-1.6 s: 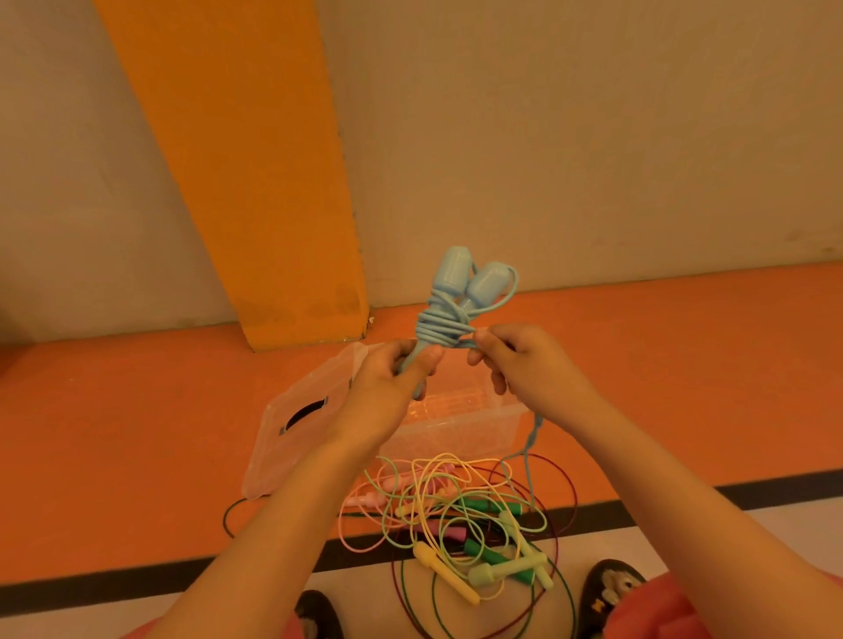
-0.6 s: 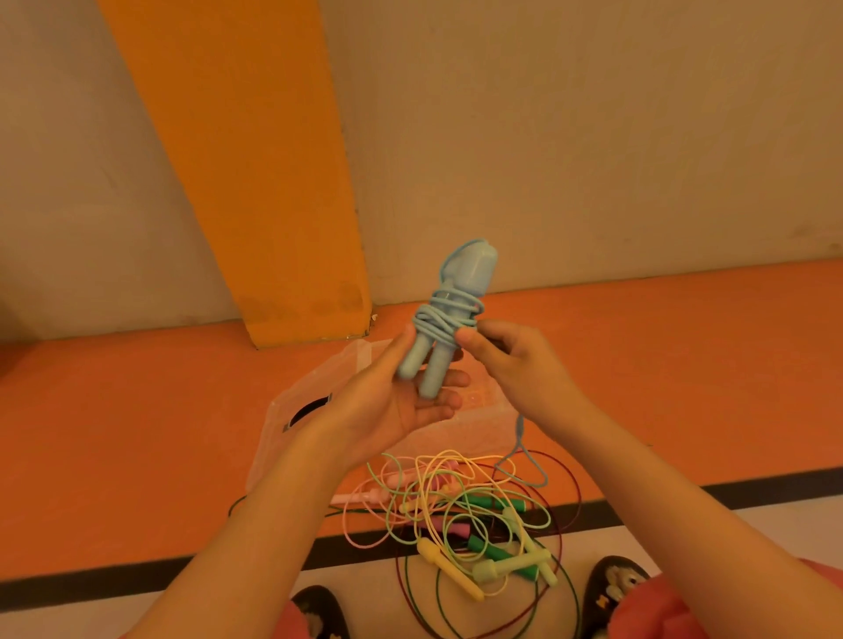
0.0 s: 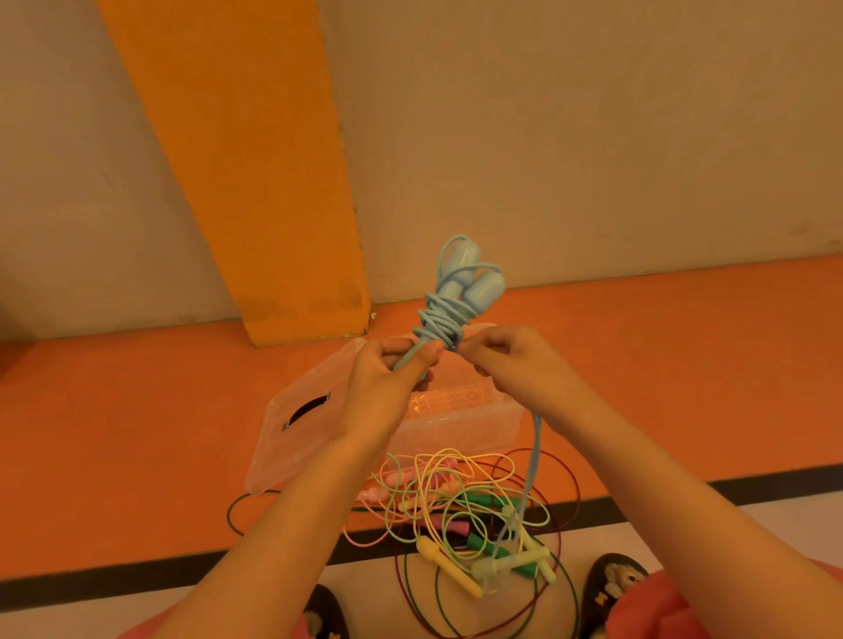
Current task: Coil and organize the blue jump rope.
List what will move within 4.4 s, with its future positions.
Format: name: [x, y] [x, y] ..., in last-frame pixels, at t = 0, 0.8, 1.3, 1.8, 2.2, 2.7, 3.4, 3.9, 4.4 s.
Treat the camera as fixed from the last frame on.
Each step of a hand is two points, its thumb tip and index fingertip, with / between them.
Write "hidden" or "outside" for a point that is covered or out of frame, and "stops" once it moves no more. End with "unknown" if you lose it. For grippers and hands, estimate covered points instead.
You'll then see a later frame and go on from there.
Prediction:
light blue jump rope: [445, 318] [440, 322] [432, 320] [436, 325] [433, 326] [413, 304] [435, 310] [434, 307] [422, 328]
left hand: [438, 344]/[420, 343] [421, 320]/[460, 330] [426, 327]/[437, 343] [447, 339]/[433, 316] [449, 343]/[425, 315] [388, 308]/[404, 317] [412, 309]/[444, 331] [434, 323]/[441, 329] [434, 350]/[404, 323]
right hand: [456, 340]/[459, 360] [453, 335]/[448, 342] [443, 346]/[448, 363] [453, 331]/[451, 360] [460, 324]/[460, 362] [472, 346]/[468, 359] [443, 349]/[439, 375] [456, 328]/[453, 345] [454, 343]/[447, 349]

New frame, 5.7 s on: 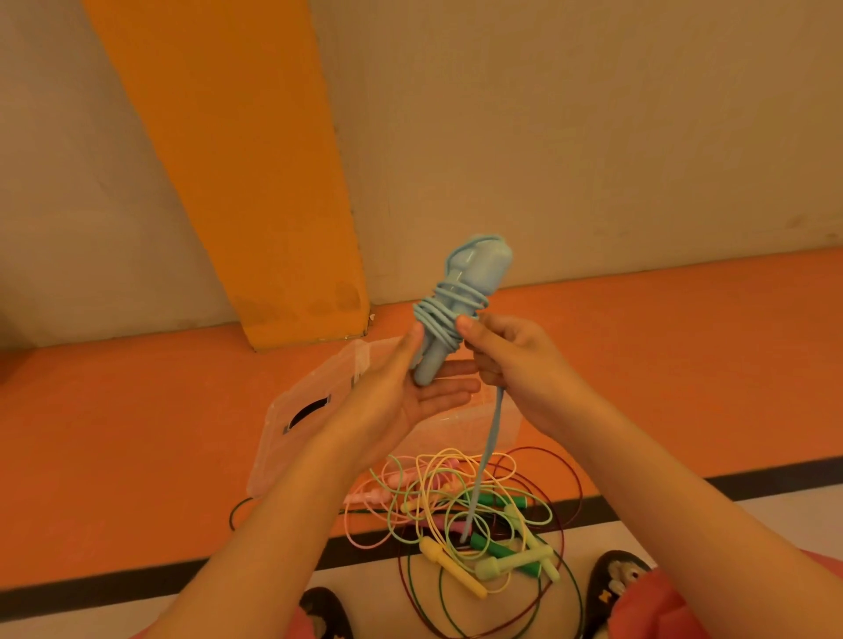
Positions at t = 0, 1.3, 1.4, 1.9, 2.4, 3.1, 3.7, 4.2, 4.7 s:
light blue jump rope: [450, 310] [462, 320] [461, 321] [416, 325] [457, 338] [430, 340] [417, 344] [437, 343] [448, 351]
left hand: [424, 323]/[462, 340] [471, 360]/[434, 331] [451, 329]/[434, 322] [432, 342]/[413, 319] [444, 341]/[444, 328] [456, 351]/[435, 332] [450, 360]/[404, 327] [448, 371]/[422, 322] [456, 349]/[427, 317]
right hand: [459, 320]/[458, 341] [474, 316]/[481, 345] [472, 321]/[473, 343] [458, 348]/[454, 365] [477, 320]/[478, 353] [465, 353]/[467, 356] [468, 368]/[466, 373] [454, 358]/[466, 372] [457, 345]/[451, 352]

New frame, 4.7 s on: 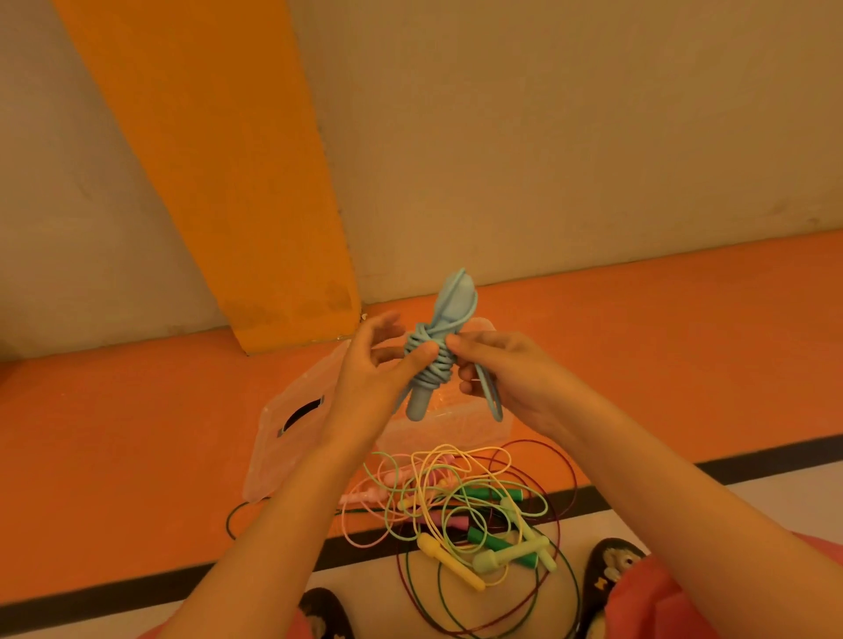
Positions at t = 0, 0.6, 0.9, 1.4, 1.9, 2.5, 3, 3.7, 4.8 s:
light blue jump rope: [435, 348] [420, 355] [401, 357] [406, 338] [443, 357] [409, 345] [429, 352] [426, 357] [427, 360]
left hand: [441, 345]/[413, 315] [444, 362]/[439, 336] [422, 344]/[417, 340] [410, 309]/[431, 321] [447, 326]/[469, 338] [395, 310]/[438, 322] [430, 328]/[450, 336] [447, 328]/[443, 335] [436, 336]/[446, 337]
right hand: [443, 342]/[437, 349] [441, 356]/[429, 337] [436, 366]/[435, 345] [460, 322]/[473, 325] [478, 284]/[471, 252] [442, 309]/[447, 297] [450, 320]/[455, 313] [449, 330]/[450, 309] [447, 330]/[435, 331]

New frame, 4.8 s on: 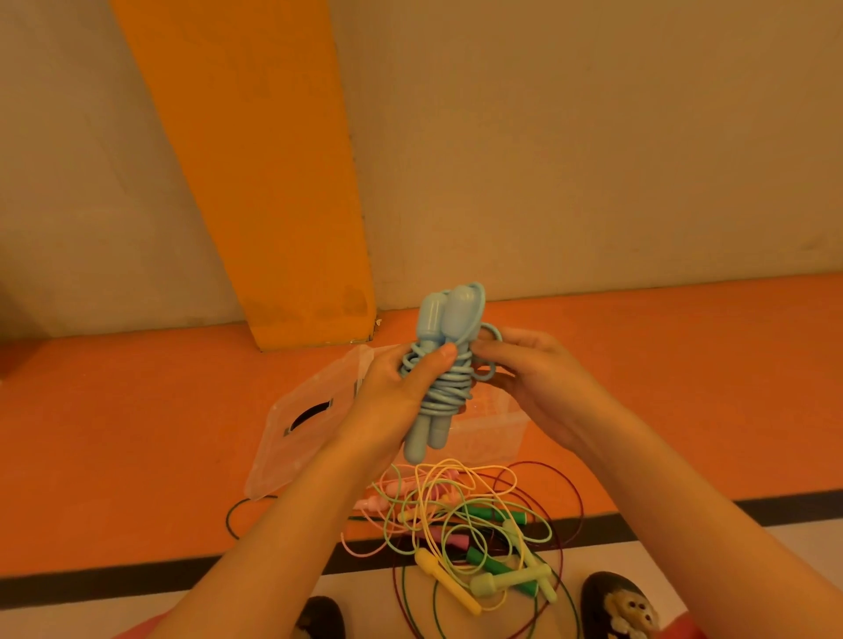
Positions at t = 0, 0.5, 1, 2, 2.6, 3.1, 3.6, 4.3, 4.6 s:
light blue jump rope: [443, 374] [448, 372] [446, 365] [443, 369] [448, 364] [452, 369] [451, 370] [454, 394] [460, 396]
left hand: [454, 351]/[463, 353] [459, 352]/[469, 354] [453, 334]/[463, 346] [452, 353]/[454, 346] [465, 346]/[461, 342] [472, 348]/[467, 345] [467, 345]/[464, 347] [480, 380]/[476, 374] [478, 365]/[484, 378]
right hand: [465, 346]/[454, 346] [467, 350]/[459, 352] [469, 338]/[455, 353] [472, 353]/[449, 345] [478, 336]/[464, 344] [481, 345]/[473, 323] [483, 344]/[479, 351] [486, 382]/[477, 364] [489, 369]/[495, 368]

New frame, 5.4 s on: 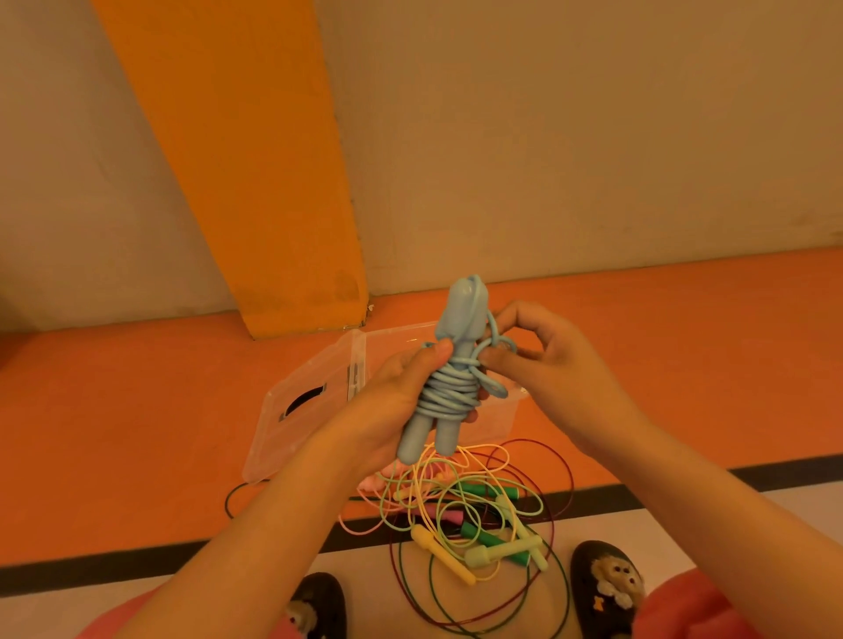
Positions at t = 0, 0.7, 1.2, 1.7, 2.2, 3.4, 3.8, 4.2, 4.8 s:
light blue jump rope: [452, 373] [455, 383] [443, 376] [434, 369] [447, 364] [441, 364] [441, 367] stops
left hand: [455, 348]/[484, 369] [461, 357]/[486, 380] [461, 364]/[461, 363] [447, 348]/[449, 355] [460, 342]/[456, 345] [464, 353]/[445, 345] [463, 357]/[446, 346] [459, 361]/[445, 358] [476, 376]/[444, 357]
right hand: [477, 355]/[485, 349] [482, 341]/[492, 327] [496, 329]/[498, 331] [460, 346]/[477, 316] [488, 323]/[502, 309] [482, 329]/[493, 315] [489, 335]/[468, 326] [472, 338]/[468, 335] [453, 367]/[452, 342]

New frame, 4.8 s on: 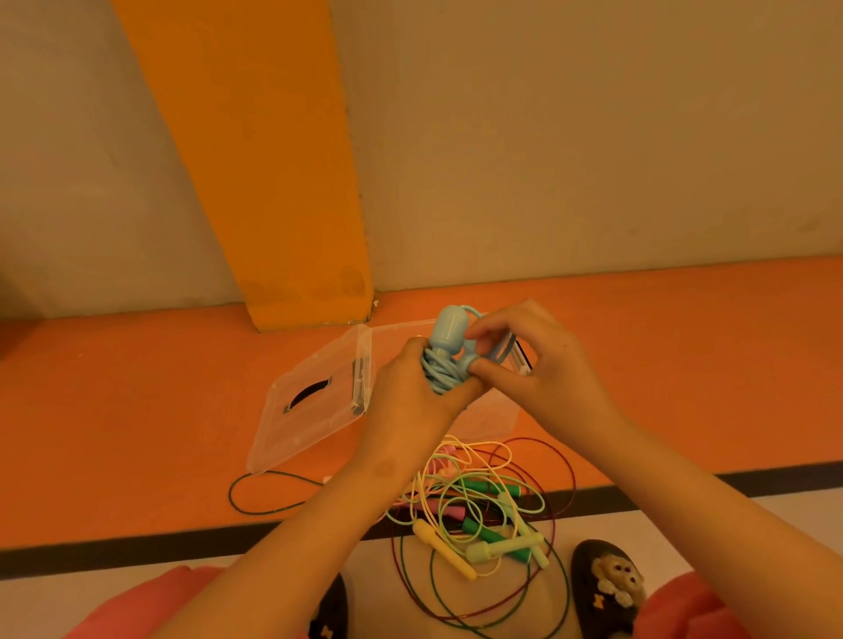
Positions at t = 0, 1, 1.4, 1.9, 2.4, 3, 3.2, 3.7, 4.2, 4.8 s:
light blue jump rope: [449, 364] [467, 359] [487, 362] [486, 363] [508, 347] [499, 350] [495, 356] [488, 370] [490, 376] [473, 364]
left hand: [489, 370]/[457, 350] [460, 339]/[466, 333] [465, 355]/[472, 344] [466, 353]/[445, 352] [480, 362]/[460, 378] [483, 360]/[447, 310] [481, 365]/[456, 317] [481, 366]/[450, 399] [499, 402]/[443, 406] [466, 392]/[431, 324]
right hand: [467, 360]/[466, 335] [457, 364]/[469, 302] [469, 344]/[491, 280] [477, 335]/[485, 289] [483, 330]/[517, 279] [488, 330]/[509, 281] [486, 333]/[503, 290] [485, 335]/[477, 339] [483, 339]/[468, 343] [461, 360]/[463, 340]

